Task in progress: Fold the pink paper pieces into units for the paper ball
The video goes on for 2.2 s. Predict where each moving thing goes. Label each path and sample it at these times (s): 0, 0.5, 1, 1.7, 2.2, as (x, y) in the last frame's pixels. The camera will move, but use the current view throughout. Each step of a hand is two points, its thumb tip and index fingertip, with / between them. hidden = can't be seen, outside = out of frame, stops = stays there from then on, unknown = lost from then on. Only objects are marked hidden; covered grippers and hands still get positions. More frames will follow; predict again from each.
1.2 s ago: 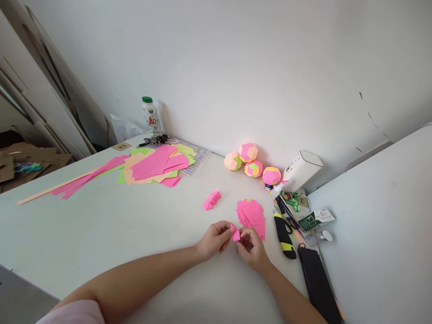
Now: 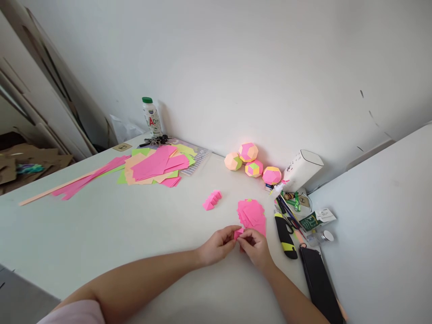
folded pink paper unit: (238, 233) (241, 239) (238, 236) (238, 233) (243, 226)
left hand: (240, 241)/(242, 230) (239, 244)/(244, 231) (236, 239)/(241, 231) (235, 229)/(233, 234) (239, 252)/(240, 254)
right hand: (238, 237)/(241, 240) (237, 244)/(240, 227) (243, 243)/(240, 229) (243, 232)/(240, 228) (248, 228)/(247, 229)

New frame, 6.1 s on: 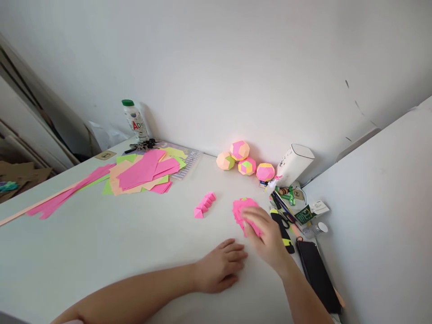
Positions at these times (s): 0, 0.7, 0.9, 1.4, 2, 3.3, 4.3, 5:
pink paper square: hidden (249, 217) (248, 218) (239, 235) (237, 257) (239, 244) stops
right hand: (250, 235)/(243, 225) (248, 215)/(243, 216) (247, 215)/(243, 218) (238, 249)/(233, 244) (236, 271)/(237, 260) (242, 248)/(240, 250) (240, 246)/(242, 251) (241, 247)/(242, 253)

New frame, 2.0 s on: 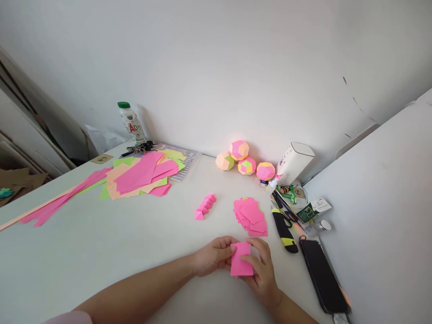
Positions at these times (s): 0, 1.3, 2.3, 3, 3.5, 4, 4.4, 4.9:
pink paper square: (241, 259) (242, 246) (241, 247) (241, 248) (241, 249) (241, 249) (242, 250) (240, 254)
left hand: (238, 247)/(243, 251) (242, 249)/(241, 252) (243, 252)/(241, 257) (243, 252)/(242, 258) (243, 252)/(242, 259) (244, 254)/(243, 262) (245, 257)/(241, 264) (244, 262)/(240, 267)
right hand: (240, 273)/(241, 262) (245, 249)/(243, 252) (244, 247)/(245, 253) (244, 248)/(246, 254) (244, 248)/(247, 257) (244, 249)/(247, 258) (245, 249)/(247, 257) (243, 252)/(247, 262)

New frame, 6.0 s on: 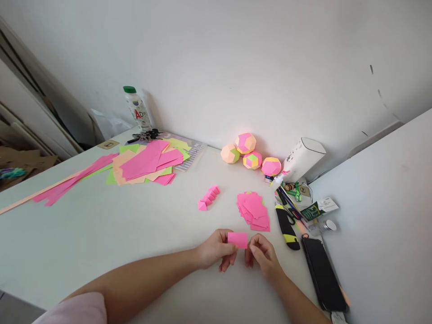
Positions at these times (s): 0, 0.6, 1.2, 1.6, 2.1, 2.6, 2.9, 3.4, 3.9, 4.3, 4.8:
pink paper square: (238, 240) (248, 239) (243, 241) (244, 242) (241, 242) (241, 242) (241, 242) (242, 243) (243, 248) (240, 238) (241, 238)
left hand: (238, 250)/(238, 254) (239, 241)/(235, 242) (240, 234)/(236, 239) (241, 236)/(237, 240) (241, 237)/(239, 239) (245, 241)/(242, 242) (246, 242)/(242, 242) (247, 247)/(245, 240) (245, 243)/(243, 251) (241, 231)/(241, 240) (242, 231)/(240, 240)
right hand: (249, 246)/(251, 251) (251, 244)/(249, 247) (244, 245)/(241, 250) (245, 244)/(240, 247) (245, 244)/(241, 247) (246, 245)/(240, 243) (247, 245)/(240, 242) (251, 241)/(241, 242) (252, 240)/(248, 234) (247, 254)/(240, 242) (243, 252)/(239, 241)

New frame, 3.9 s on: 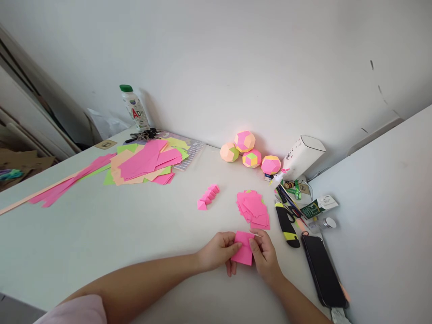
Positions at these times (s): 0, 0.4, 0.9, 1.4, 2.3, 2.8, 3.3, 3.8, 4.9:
pink paper square: (243, 248) (240, 238) (240, 238) (241, 237) (243, 237) (244, 237) (243, 235) (242, 235) (242, 249)
left hand: (244, 242)/(243, 250) (241, 231)/(241, 240) (241, 231)/(240, 239) (242, 232)/(239, 241) (246, 244)/(243, 249) (245, 244)/(244, 249) (244, 241)/(245, 246) (243, 239)/(246, 244) (246, 257)/(241, 257)
right hand: (251, 239)/(248, 233) (247, 253)/(239, 242) (242, 251)/(238, 241) (243, 248)/(239, 241) (246, 242)/(247, 248) (246, 243)/(247, 248) (246, 241)/(249, 238) (247, 242)/(248, 251) (245, 256)/(244, 257)

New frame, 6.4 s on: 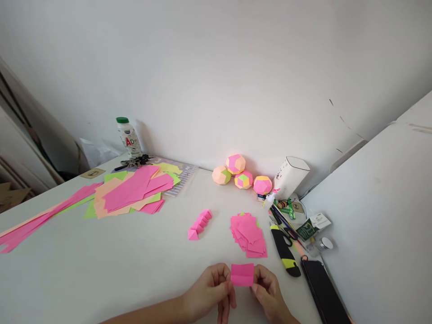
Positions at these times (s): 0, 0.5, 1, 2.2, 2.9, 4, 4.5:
pink paper square: (242, 274) (243, 274) (243, 276) (241, 265) (237, 267) (242, 282) (239, 280)
left hand: (236, 284)/(231, 283) (236, 282)/(229, 282) (237, 283)/(227, 284) (232, 276)/(225, 276) (236, 271)/(225, 268) (239, 279)/(232, 281) (236, 280)/(233, 262)
right hand: (250, 285)/(258, 289) (251, 283)/(258, 287) (250, 283)/(258, 289) (252, 276)/(254, 284) (245, 276)/(250, 287) (242, 279)/(250, 292) (241, 283)/(245, 290)

